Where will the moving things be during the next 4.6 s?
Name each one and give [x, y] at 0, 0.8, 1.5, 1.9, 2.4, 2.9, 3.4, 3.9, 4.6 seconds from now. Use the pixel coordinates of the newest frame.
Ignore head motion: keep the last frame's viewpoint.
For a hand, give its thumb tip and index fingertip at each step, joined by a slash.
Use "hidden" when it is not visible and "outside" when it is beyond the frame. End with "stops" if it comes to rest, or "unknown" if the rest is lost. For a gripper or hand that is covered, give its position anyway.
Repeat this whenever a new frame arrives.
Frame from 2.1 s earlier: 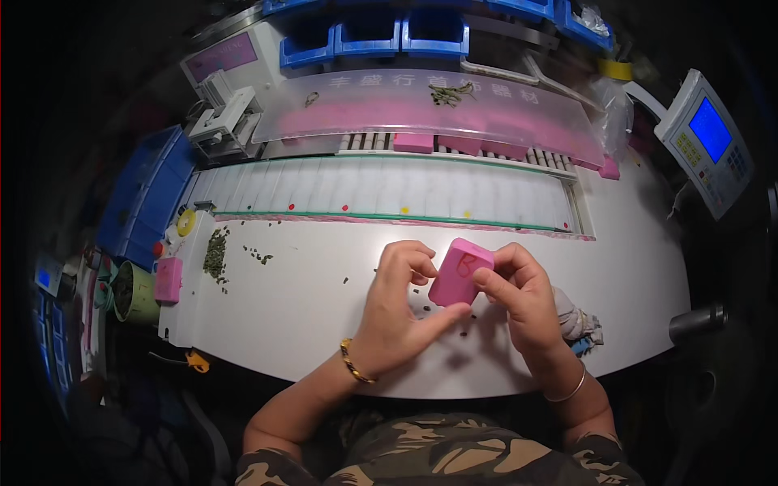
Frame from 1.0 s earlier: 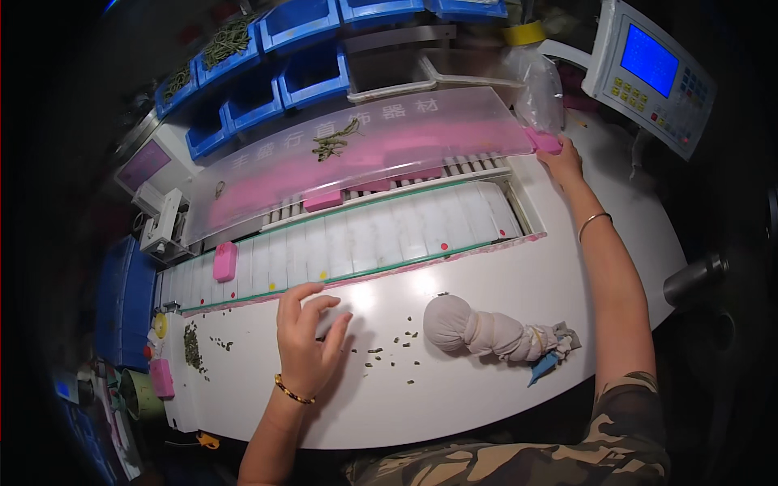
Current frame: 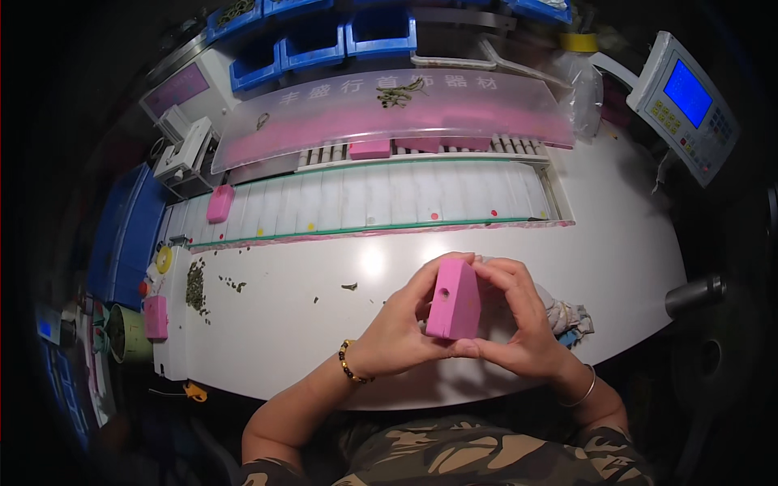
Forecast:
pink rubber mold with yellow and blue cavity: [453, 299] [399, 347] [393, 336] [370, 335] [359, 344] [375, 350] [379, 350] [379, 356] [383, 347]
green wax ring pattern: hidden hidden [401, 331] [395, 315] [393, 318] [406, 337] hidden hidden [405, 351]
left hand: [477, 352]/[465, 256] [417, 360]/[423, 284] [414, 369]/[398, 285] [384, 332]/[391, 264] [369, 284]/[397, 295] [370, 286]/[390, 294] [379, 290]/[396, 290] [386, 290]/[402, 291] [379, 278]/[399, 290]
right hand: [469, 341]/[477, 267] [425, 380]/[419, 301] [447, 361]/[445, 281] [419, 373]/[432, 331] [412, 373]/[407, 351] [419, 344]/[410, 324] [409, 352]/[409, 334] [416, 353]/[421, 338] [426, 355]/[418, 340]

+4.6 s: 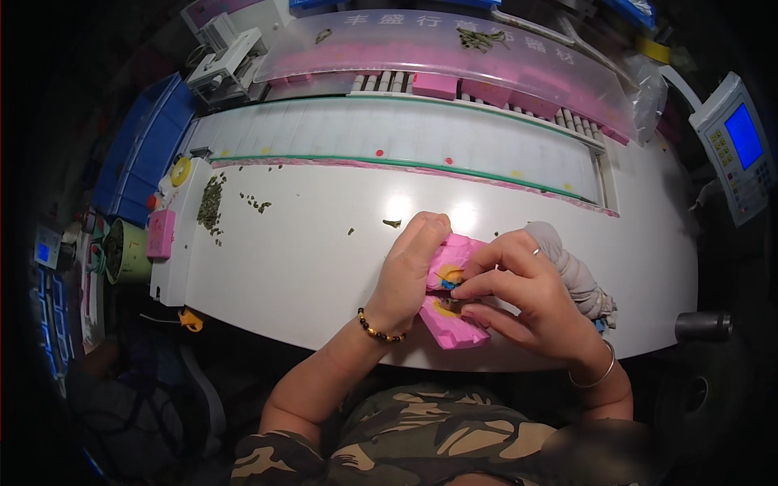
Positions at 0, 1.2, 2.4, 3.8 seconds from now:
pink rubber mold with yellow and blue cavity: [452, 293] [460, 288] [467, 322] [468, 333]
green wax ring pattern: [451, 304] hidden [493, 255] [476, 265]
left hand: [433, 219]/[449, 236] [431, 212]/[452, 234] [479, 278]/[474, 266] [482, 283]/[488, 278]
right hand: [471, 312]/[469, 293] [477, 305]/[474, 285] [502, 260]/[498, 237] [527, 261]/[505, 284]

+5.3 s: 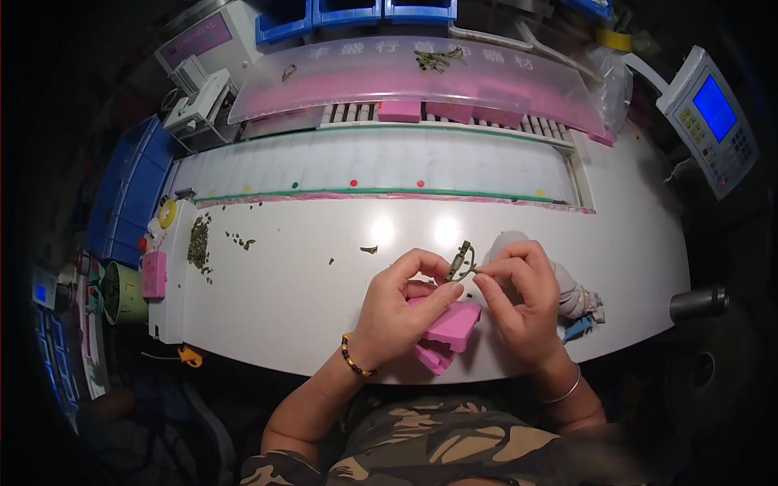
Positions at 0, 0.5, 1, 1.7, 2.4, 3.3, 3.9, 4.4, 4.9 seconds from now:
pink rubber mold with yellow and blue cavity: [445, 330] [430, 333] [422, 320] [456, 262] [451, 285] [409, 246] [393, 274] [376, 242] [445, 290]
tied white cloth powder bag: [564, 289] [564, 289] [564, 289] [564, 289] [541, 244] [463, 309] [480, 294] [515, 262] [550, 273]
green wax ring pattern: [462, 261] [482, 78] hidden hidden hidden hidden hidden hidden hidden
left hand: [454, 289]/[448, 274] [438, 277]/[437, 267] [424, 263]/[430, 264] [405, 197]/[464, 222] [404, 218]/[457, 240] [367, 245]/[407, 214] [356, 272]/[371, 207] [317, 230]/[378, 213] [418, 291]/[428, 251]
right hand: [483, 279]/[489, 274] [499, 87]/[503, 91] [505, 108]/[503, 95] [461, 314]/[434, 293] [530, 282]/[530, 235] [505, 328]/[477, 281] [511, 339]/[480, 279] [535, 300]/[521, 240] [474, 304]/[486, 258]

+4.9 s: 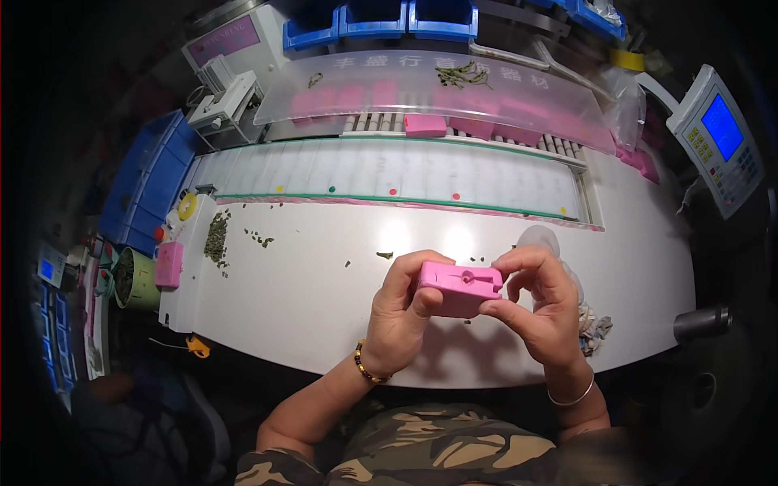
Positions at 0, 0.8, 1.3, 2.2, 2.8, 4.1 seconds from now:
pink rubber mold with yellow and blue cavity: [459, 287] [320, 168] [283, 148] [247, 147] [247, 147] hidden
large square pink rubber mold: hidden hidden hidden hidden [647, 166] [628, 159]
left hand: [431, 294]/[442, 258] [335, 187]/[314, 169] [329, 162]/[305, 138] [350, 262]/[338, 205] [368, 210]/[360, 157] [576, 152]/[568, 117]
right hand: [483, 310]/[496, 267] [470, 330]/[486, 257] [456, 340]/[478, 266] [433, 175]/[435, 125] [635, 221]/[655, 214] [631, 158]/[637, 149]

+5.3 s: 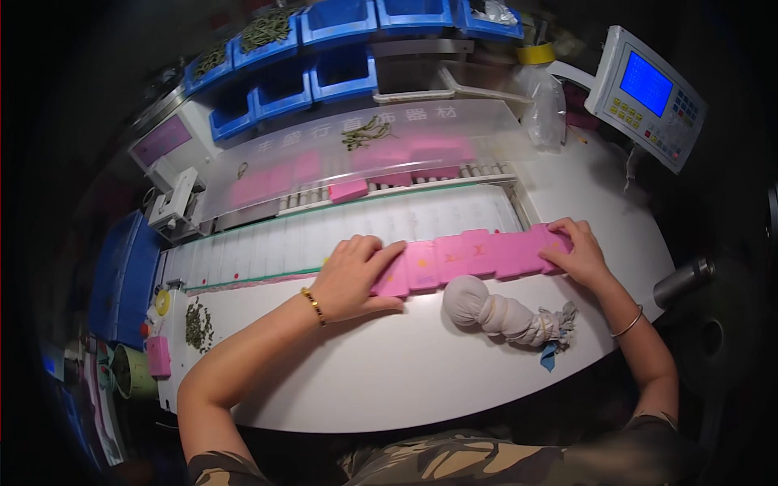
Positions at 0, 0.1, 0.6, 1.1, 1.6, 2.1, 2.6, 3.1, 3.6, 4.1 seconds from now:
row of pink rubber molds: [456, 259] [417, 267] [321, 297] stops
small pink rubber mold: [348, 190] [348, 190] [348, 190] [353, 185] [353, 192] [229, 230] [243, 288] [230, 310] stops
large square pink rubber mold: [551, 247] [523, 250] [455, 267] [458, 275] [458, 274] [455, 277] [454, 279] [452, 274] [406, 305] [415, 360]
thin dark rubber band: hidden hidden hidden hidden hidden hidden hidden hidden [399, 291] [418, 348]
left hand: [400, 308]/[401, 245] [366, 310]/[363, 253] [338, 229]/[326, 200] [342, 189]/[344, 176] [339, 202]/[345, 181] [232, 246]/[233, 212] [235, 292]/[249, 267] [219, 311]/[223, 284] [406, 332]/[395, 284] [401, 370]/[397, 342]
right hand: [543, 254]/[554, 229] [519, 262]/[529, 230] [465, 288]/[461, 245] [479, 306]/[466, 259] [479, 307]/[465, 259] [488, 306]/[467, 257] [486, 308]/[465, 262] [480, 299]/[472, 255] [452, 329]/[449, 316] [407, 389]/[393, 327]

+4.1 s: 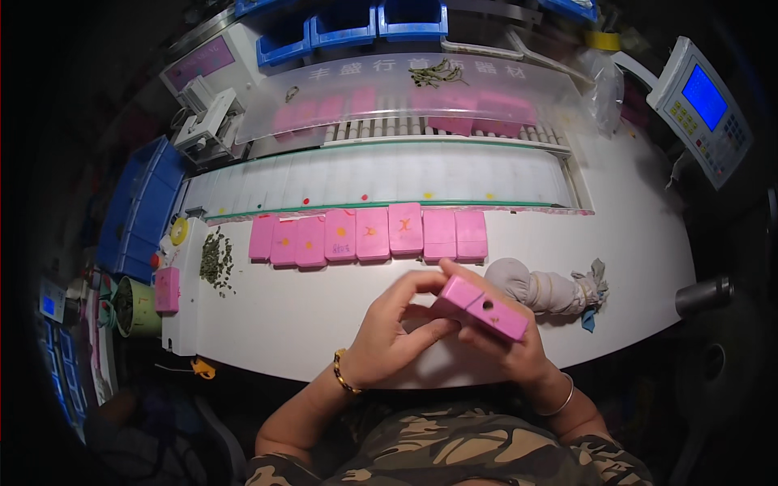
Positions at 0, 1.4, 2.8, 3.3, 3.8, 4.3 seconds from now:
large square pink rubber mold: [483, 311] [481, 301] [411, 305] [419, 334] [415, 325] [416, 319]
dark green wax disc with stem: hidden hidden [399, 287] [418, 315] [416, 321] [467, 241]
thin dark rubber band: [472, 301] [391, 294] hidden hidden hidden hidden
left hand: [448, 324]/[448, 292] [412, 327]/[402, 249] [353, 259]/[395, 249] [404, 274]/[407, 286] [393, 263]/[394, 277] [384, 263]/[373, 249]
right hand: [455, 345]/[451, 274] [538, 300]/[466, 258] [443, 345]/[449, 305] [431, 303]/[430, 281] [434, 306]/[436, 300] [487, 224]/[486, 226]

